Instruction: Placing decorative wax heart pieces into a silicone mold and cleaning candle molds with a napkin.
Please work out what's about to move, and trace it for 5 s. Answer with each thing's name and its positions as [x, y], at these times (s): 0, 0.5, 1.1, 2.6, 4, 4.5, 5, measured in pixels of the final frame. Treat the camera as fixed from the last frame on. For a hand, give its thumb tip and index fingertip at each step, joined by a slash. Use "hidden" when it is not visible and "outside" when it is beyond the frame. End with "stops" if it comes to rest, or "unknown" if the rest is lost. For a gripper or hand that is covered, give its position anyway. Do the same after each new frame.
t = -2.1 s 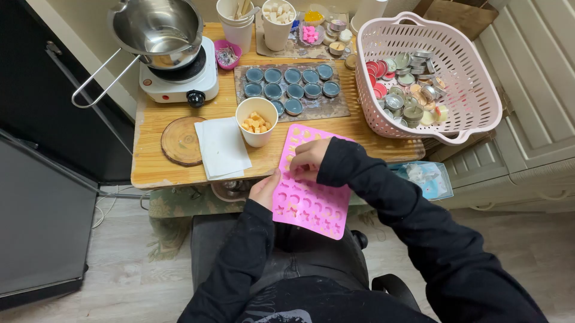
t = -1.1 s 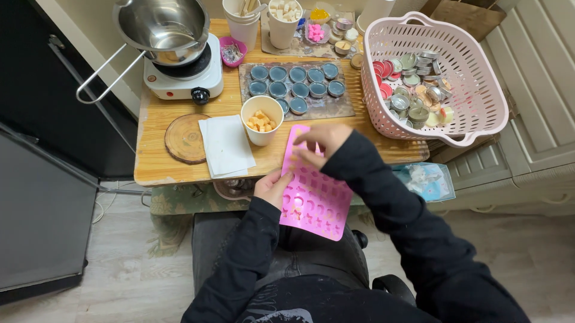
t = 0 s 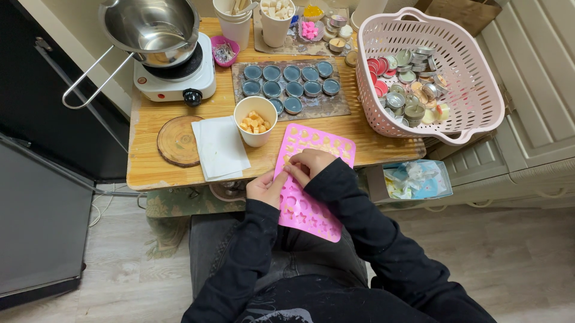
pink silicone mold: [314, 183] [311, 187] [318, 184] [313, 178] [309, 179] [313, 176] [313, 170]
small orange wax piece: [287, 161] [269, 107] hidden hidden hidden hidden hidden
small orange wax piece: hidden hidden [292, 165] [290, 164] [270, 119] hidden hidden
left hand: [285, 175]/[286, 168] [284, 176]/[286, 167] [292, 177]/[295, 165] [290, 174]/[292, 169] [286, 173]/[291, 170] [286, 173]/[290, 168] [277, 160]/[281, 156]
right hand: [287, 169]/[293, 164] [269, 112]/[274, 107] [297, 172]/[297, 158] [291, 172]/[296, 163] [273, 120]/[277, 119] [338, 137]/[350, 151] [343, 173]/[336, 169]

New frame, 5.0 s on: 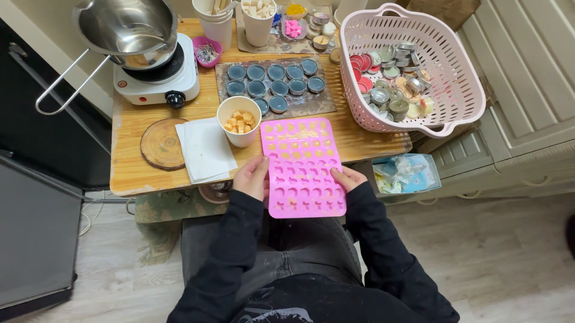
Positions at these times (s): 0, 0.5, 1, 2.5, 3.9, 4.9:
left hand: [266, 159]/[271, 155] [279, 161]/[270, 141] [306, 157]/[306, 141] [341, 159]/[337, 155] [300, 140]/[299, 125] [329, 165]/[329, 152]
right hand: [334, 170]/[326, 166] [342, 174]/[340, 167] [340, 166]/[336, 162] [334, 171]/[338, 159] [331, 167]/[327, 163] [332, 169]/[327, 162]

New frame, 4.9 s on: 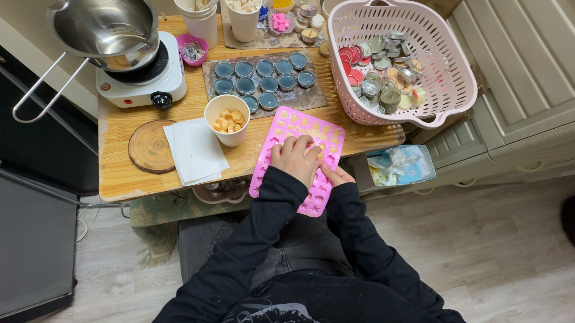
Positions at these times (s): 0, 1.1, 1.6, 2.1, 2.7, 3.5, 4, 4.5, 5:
small orange wax piece: [321, 156] [321, 148] [223, 113] hidden hidden hidden hidden hidden hidden
left hand: [320, 163]/[319, 150] [321, 153]/[315, 149] [237, 113]/[229, 113] [245, 122]/[235, 105] [310, 169]/[308, 156] [308, 169]/[307, 156] [310, 168]/[309, 158] [309, 158]/[303, 158] [228, 108]/[221, 107]
right hand: [325, 166]/[320, 159] [325, 169]/[322, 161] [318, 164]/[304, 161] [318, 166]/[306, 164] [318, 169]/[309, 165] [317, 169]/[303, 167] [317, 169]/[303, 165] stops

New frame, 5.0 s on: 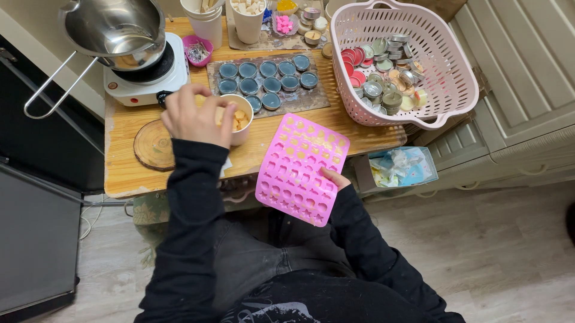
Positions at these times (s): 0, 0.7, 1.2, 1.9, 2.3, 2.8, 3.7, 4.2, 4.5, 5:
pink silicone mold: [303, 170] [307, 170] [307, 171] [309, 171] [307, 168] [305, 169] [301, 173] [312, 168] [317, 171] [321, 169]
left hand: [233, 109]/[226, 108] [308, 166]/[298, 153] [308, 164]/[298, 151] [306, 164]/[299, 151] [306, 160]/[298, 150] [301, 146]/[292, 146] [267, 142]/[259, 133] [281, 167]/[263, 189] [281, 169]/[292, 179] [293, 164]/[301, 163]
right hand: [324, 169]/[310, 165] [322, 173]/[309, 170] [321, 178]/[305, 170] [318, 181]/[303, 175] [317, 176]/[300, 169] [319, 176]/[303, 164] [320, 180]/[303, 167] [336, 170]/[316, 165] [341, 169]/[329, 163] [337, 159]/[338, 161]

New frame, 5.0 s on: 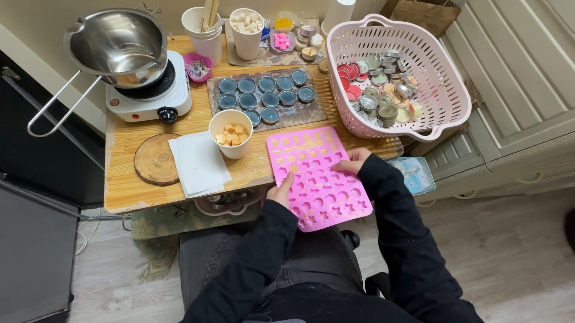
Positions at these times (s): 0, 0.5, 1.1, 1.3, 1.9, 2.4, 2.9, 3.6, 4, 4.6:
pink silicone mold: [318, 179] [310, 180] [300, 179] [300, 180] [300, 182] [298, 183] [296, 191] [307, 174] [314, 169] [305, 169]
small orange wax piece: [294, 169] [294, 169] [294, 169] [294, 169] [287, 174] [282, 164] hidden hidden hidden hidden
left hand: [291, 174]/[299, 174] [289, 185]/[290, 179] [288, 187]/[288, 181] [287, 189]/[290, 182] [292, 189]/[293, 182] [290, 189]/[289, 181] [294, 189]/[293, 181] [308, 192]/[299, 178] [301, 188]/[298, 179] [267, 195]/[271, 192]
right hand: [334, 168]/[335, 170] [330, 150]/[336, 131] [293, 190]/[290, 174] [289, 188]/[291, 174] [289, 185]/[292, 175] [288, 170]/[295, 167] [233, 132]/[233, 125] [343, 193]/[342, 208] [342, 191]/[339, 183] [343, 170]/[344, 165]

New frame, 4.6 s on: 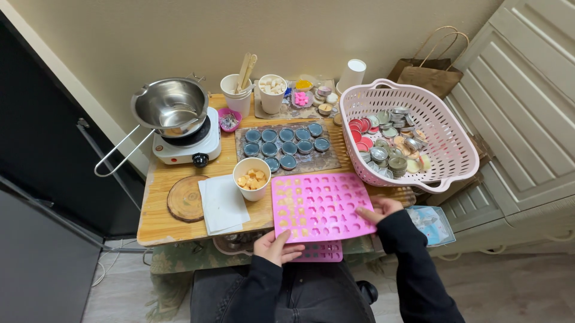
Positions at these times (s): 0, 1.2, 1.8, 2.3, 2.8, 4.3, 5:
pink silicone mold: [323, 207] [314, 196] [315, 195] [315, 194] [315, 195] [319, 193] [319, 193]
small orange wax piece: [294, 233] [294, 233] [294, 233] [294, 226] [294, 224] [292, 188] hidden
right hand: [358, 210]/[360, 206] [296, 233]/[299, 218] [291, 236]/[296, 218] [291, 235]/[294, 220] [294, 231]/[294, 221] [291, 190]/[297, 190] [282, 194]/[283, 183]

